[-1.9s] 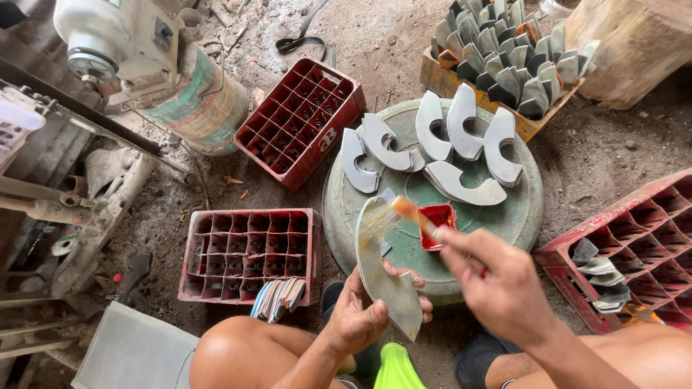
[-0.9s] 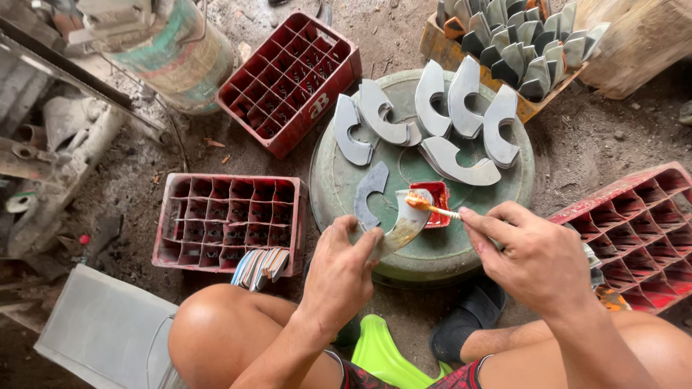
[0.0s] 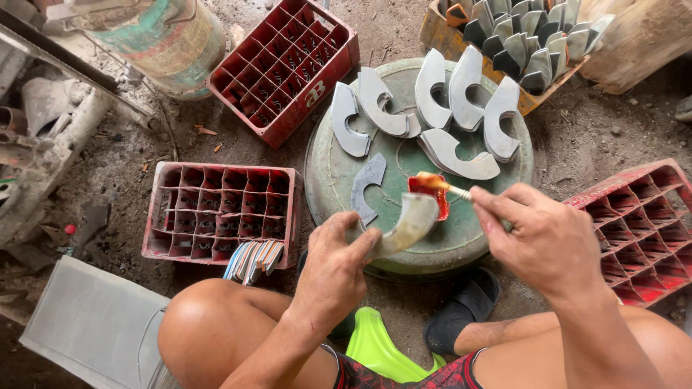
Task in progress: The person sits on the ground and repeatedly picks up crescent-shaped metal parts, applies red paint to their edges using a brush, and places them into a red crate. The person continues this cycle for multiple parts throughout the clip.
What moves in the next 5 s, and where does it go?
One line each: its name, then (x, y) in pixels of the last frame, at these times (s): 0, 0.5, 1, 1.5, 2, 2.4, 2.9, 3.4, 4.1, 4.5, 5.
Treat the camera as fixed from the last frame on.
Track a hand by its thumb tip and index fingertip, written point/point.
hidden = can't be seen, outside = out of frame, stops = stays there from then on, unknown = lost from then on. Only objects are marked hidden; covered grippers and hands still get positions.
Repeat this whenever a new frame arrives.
orange-bristled toothbrush: (461, 192) (448, 235) (458, 196) (478, 189) (481, 188) (481, 179) (459, 192) (449, 228) (438, 233) (462, 216) (514, 198)
pale yellowish crescent piece: (407, 231) (405, 239) (424, 242) (420, 236) (414, 235) (416, 241) (420, 257) (423, 261) (402, 257) (426, 261) outside
left hand: (356, 258)/(375, 229) (354, 262)/(378, 233) (357, 264)/(381, 234) (359, 259)/(373, 224) (359, 258)/(370, 223) (360, 263)/(370, 226) (362, 265)/(378, 231) (360, 265)/(378, 232) (360, 264)/(370, 227) (363, 267)/(375, 230) (436, 302)/(444, 262)
right hand: (479, 208)/(475, 191) (464, 245)/(459, 227) (480, 213)/(476, 196) (491, 207)/(489, 187) (494, 208)/(493, 190) (496, 196)/(494, 177) (484, 211)/(478, 192) (467, 241)/(460, 224) (460, 249)/(453, 229) (477, 231)/(474, 212) (509, 239)/(480, 191)

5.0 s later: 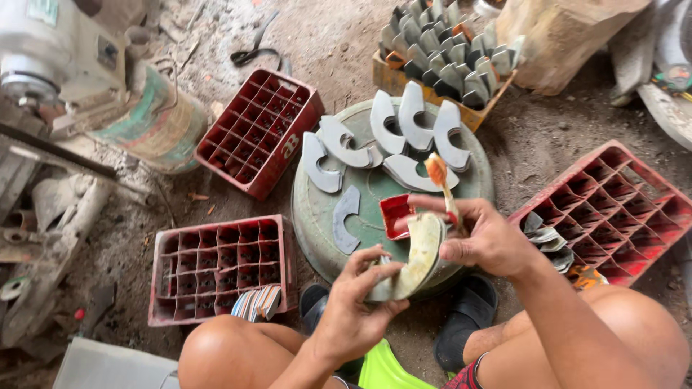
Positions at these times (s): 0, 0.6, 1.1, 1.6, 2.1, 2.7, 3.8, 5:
orange-bristled toothbrush: (449, 200) outside outside outside outside outside outside (412, 210)
pale yellowish crescent piece: (417, 264) (598, 269) (685, 284) (567, 210) (549, 213) (550, 218) (546, 203) (546, 203)
dark gray crescent piece: (341, 218) (341, 218) (341, 218) (341, 218) (341, 218) (341, 218) (341, 218) (362, 257)
left hand: (405, 304)/(402, 266) (529, 326)/(517, 221) (629, 304)/(608, 270) (554, 209)/(546, 183) (542, 211)/(528, 191) (550, 218)/(527, 202) (569, 196)/(547, 177) (368, 277)/(359, 280)
right hand: (448, 235)/(424, 199) (665, 233)/(614, 211) outside outside outside outside outside (423, 217)/(419, 209)

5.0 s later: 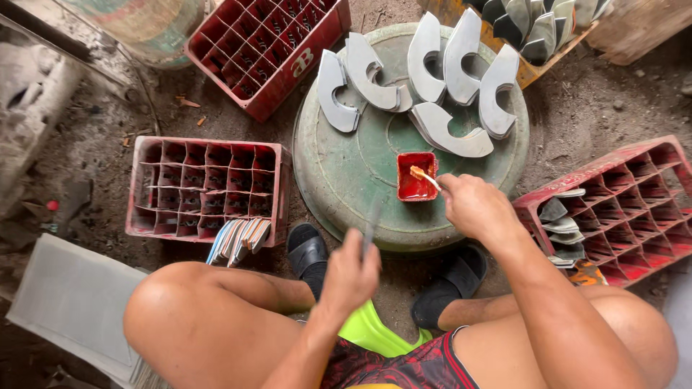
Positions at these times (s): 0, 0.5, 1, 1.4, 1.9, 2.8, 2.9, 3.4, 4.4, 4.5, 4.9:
orange-bristled toothbrush: (435, 183) (427, 190) (431, 195) (466, 163) (458, 206) (465, 213) (465, 218) (506, 200) (451, 207) (425, 222) (422, 200)
dark gray crescent piece: (371, 227) (404, 225) (402, 225) (404, 224) (404, 226) (367, 222) (367, 224) (362, 225) (379, 222) (381, 220) (372, 219)
small red square cup: (416, 176) (416, 176) (421, 176) (418, 177) (431, 179) (437, 187) (435, 189) (428, 210) stops
left hand: (373, 248)/(362, 248) (405, 252)/(396, 248) (405, 253)/(396, 249) (408, 253)/(397, 247) (408, 251)/(398, 245) (368, 243)/(369, 225) (368, 245)/(370, 226) (365, 239)/(365, 224) (377, 246)/(379, 233) (379, 244)/(381, 232) (373, 251)/(373, 230)
right hand: (446, 193)/(442, 183) (445, 202)/(438, 198) (451, 201)/(436, 194) (483, 184)/(477, 170) (480, 206)/(470, 204) (486, 215)/(479, 211) (480, 222)/(473, 224) (549, 214)/(522, 212) (471, 235)/(461, 205) (446, 247)/(434, 218) (439, 233)/(430, 199)

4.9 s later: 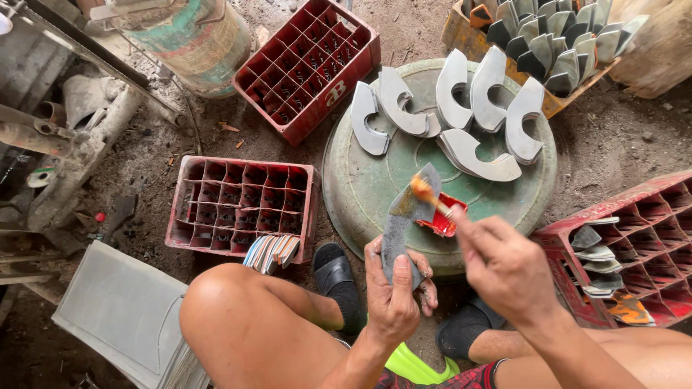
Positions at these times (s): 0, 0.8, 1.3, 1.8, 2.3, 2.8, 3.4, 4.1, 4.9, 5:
orange-bristled toothbrush: (446, 210) (465, 191) (496, 187) (485, 202) (446, 242) (428, 247) (428, 274) (434, 230) (450, 206) (441, 220)
dark gray crescent piece: (400, 221) (398, 220) (398, 222) (394, 223) (393, 223) (397, 230) (403, 237) (392, 233) (377, 228) (376, 226)
left hand: (399, 257)/(398, 239) (401, 264)/(397, 246) (393, 264)/(392, 245) (391, 263)/(391, 243) (390, 262)/(389, 252) (359, 282)/(391, 260) (362, 308)/(398, 263) (360, 311)/(386, 259) (345, 282)/(374, 259) (344, 282)/(373, 259)
right hand: (463, 241)/(453, 208) (472, 217)/(472, 187) (512, 212)/(509, 183) (507, 228)/(500, 200) (479, 269)/(458, 237) (455, 273)/(436, 244) (461, 292)/(435, 268) (454, 256)/(445, 221) (466, 247)/(460, 206) (461, 253)/(453, 215)

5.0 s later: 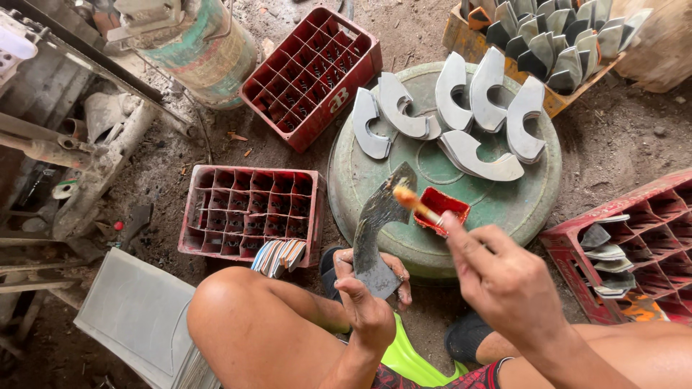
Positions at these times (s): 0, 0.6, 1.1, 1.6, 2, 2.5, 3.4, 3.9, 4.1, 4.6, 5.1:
orange-bristled toothbrush: (435, 218) (429, 216) (565, 163) (464, 212) (480, 193) (505, 179) (438, 229) (422, 241) (459, 228) (504, 184) (496, 195)
dark gray crescent piece: (371, 227) (376, 226) (389, 205) (424, 216) (426, 216) (440, 230) (418, 221) (420, 223) (420, 223) (426, 228) (426, 226)
left hand: (340, 283)/(370, 260) (351, 277)/(373, 262) (376, 274)/(372, 245) (408, 262)/(388, 234) (406, 263)/(392, 232) (405, 282)/(395, 251) (397, 269)/(389, 238) (396, 268)/(389, 239) (396, 270)/(389, 240) (396, 275)/(392, 244) (397, 274)/(395, 242)
right hand: (455, 251)/(446, 213) (450, 247)/(436, 211) (567, 195)/(573, 167) (495, 241)/(476, 209) (506, 223)/(493, 193) (537, 207)/(523, 179) (468, 260)/(446, 225) (456, 264)/(436, 234) (485, 249)/(469, 220) (520, 214)/(513, 184) (515, 225)/(507, 194)

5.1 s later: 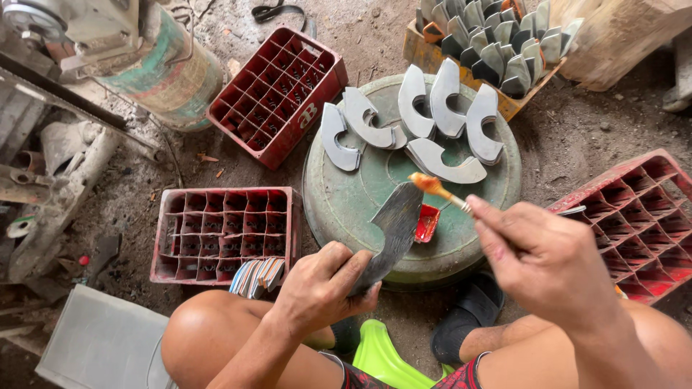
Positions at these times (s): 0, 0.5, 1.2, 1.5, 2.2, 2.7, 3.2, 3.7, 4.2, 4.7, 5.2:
orange-bristled toothbrush: (460, 202) (443, 203) (456, 185) (444, 213) (408, 251) (421, 239) (395, 258) (392, 263) (397, 259) (389, 258) (389, 255)
dark gray crescent piece: (398, 236) (397, 233) (398, 236) (396, 236) (377, 208) (377, 214) (369, 207) (374, 213) (371, 203) (361, 205) (364, 202)
left hand: (374, 285)/(369, 254) (374, 282)/(368, 249) (372, 286)/(370, 254) (382, 289)/(365, 252) (381, 272)/(350, 232) (386, 284)/(351, 240) (352, 262)/(344, 219) (352, 266)/(334, 220) (360, 250)/(336, 216) (344, 251)/(322, 216) (344, 250)/(326, 215)
right hand: (479, 230)/(469, 201) (462, 237)/(454, 205) (479, 213)/(467, 184) (466, 239)/(452, 213) (437, 274)/(416, 245) (443, 263)/(428, 231) (423, 291)/(402, 258) (425, 295)/(404, 263) (428, 274)/(417, 256) (411, 283)/(396, 256) (414, 271)/(407, 248)

